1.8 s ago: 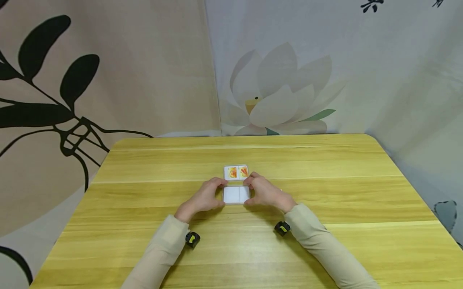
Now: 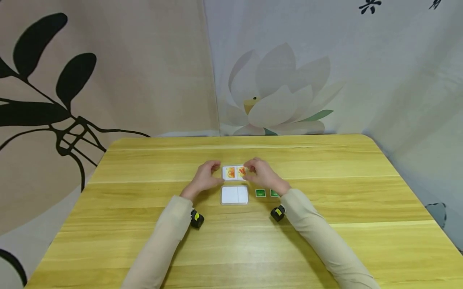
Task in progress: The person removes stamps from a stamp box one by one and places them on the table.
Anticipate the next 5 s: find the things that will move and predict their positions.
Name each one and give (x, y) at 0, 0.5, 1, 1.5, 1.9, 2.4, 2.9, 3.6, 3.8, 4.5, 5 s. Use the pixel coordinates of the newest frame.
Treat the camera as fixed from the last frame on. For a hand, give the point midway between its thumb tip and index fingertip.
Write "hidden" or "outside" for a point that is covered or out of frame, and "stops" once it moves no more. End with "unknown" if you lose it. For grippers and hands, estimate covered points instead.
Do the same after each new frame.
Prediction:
clear plastic box lid: (234, 173) (234, 173) (235, 172) (234, 173) (234, 171) (237, 170) (246, 170) (259, 169) (262, 168) (274, 168) (283, 169)
right hand: (239, 172) (237, 171) (235, 173) (235, 173) (235, 171) (242, 170) (249, 169) (262, 168) (265, 167) (277, 166) (285, 168)

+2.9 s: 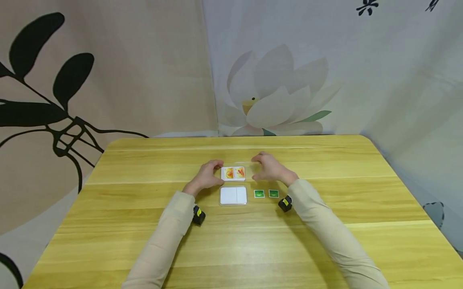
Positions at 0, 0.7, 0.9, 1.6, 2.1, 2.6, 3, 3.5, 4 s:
clear plastic box lid: (245, 170) (257, 169) (261, 168) (273, 168) (281, 170) (288, 171) (293, 173) stops
right hand: (248, 169) (260, 168) (264, 167) (276, 167) (284, 169) (291, 171) stops

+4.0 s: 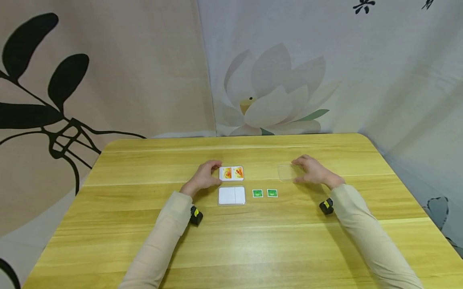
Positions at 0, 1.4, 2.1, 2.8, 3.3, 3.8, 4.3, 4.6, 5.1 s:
orange and cream stamp: (239, 173) (239, 173) (239, 173) (239, 173) (239, 173) (239, 173) (239, 173) (240, 172) (247, 169)
right hand: (289, 171) (251, 167) (237, 168) (236, 169) (236, 169) (236, 169) (236, 168) (238, 167) (247, 164)

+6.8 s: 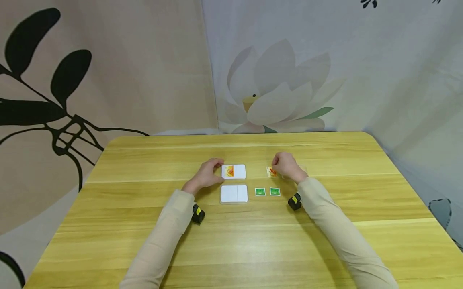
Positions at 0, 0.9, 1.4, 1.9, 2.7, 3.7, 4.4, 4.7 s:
right hand: (270, 167) (265, 164) (253, 165) (243, 164) (232, 165) stops

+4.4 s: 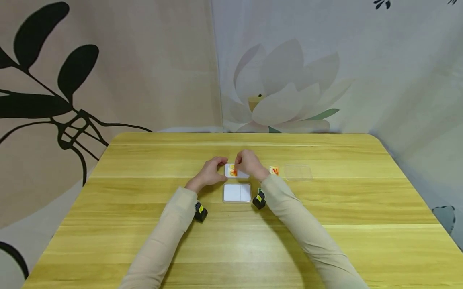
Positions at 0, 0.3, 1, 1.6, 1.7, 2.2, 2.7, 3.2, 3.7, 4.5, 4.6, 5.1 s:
orange and yellow stamp: (233, 170) (235, 169) (245, 167) (256, 168) (257, 168) (261, 171) stops
left hand: (224, 169) (224, 169) (224, 169) (224, 169) (224, 169) (224, 169) (224, 169) (224, 169) (225, 169) (244, 159) (248, 159) (270, 162)
right hand: (232, 166) (234, 165) (244, 162) (254, 163) (255, 163) (259, 165) (259, 166) (259, 167) (264, 162) (284, 162) (285, 163) (295, 165)

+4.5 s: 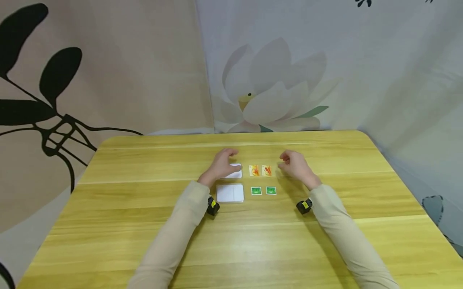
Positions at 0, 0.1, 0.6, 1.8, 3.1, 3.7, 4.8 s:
clear plastic box lid: (289, 170) (289, 170) (289, 170) (293, 168) (278, 167) (266, 165) (239, 166)
left hand: (236, 160) (240, 159) (262, 162) (278, 167) (264, 164) (252, 162) (226, 164)
right hand: (275, 162) (277, 162) (287, 164) (293, 169) (280, 165) (268, 164) (242, 166)

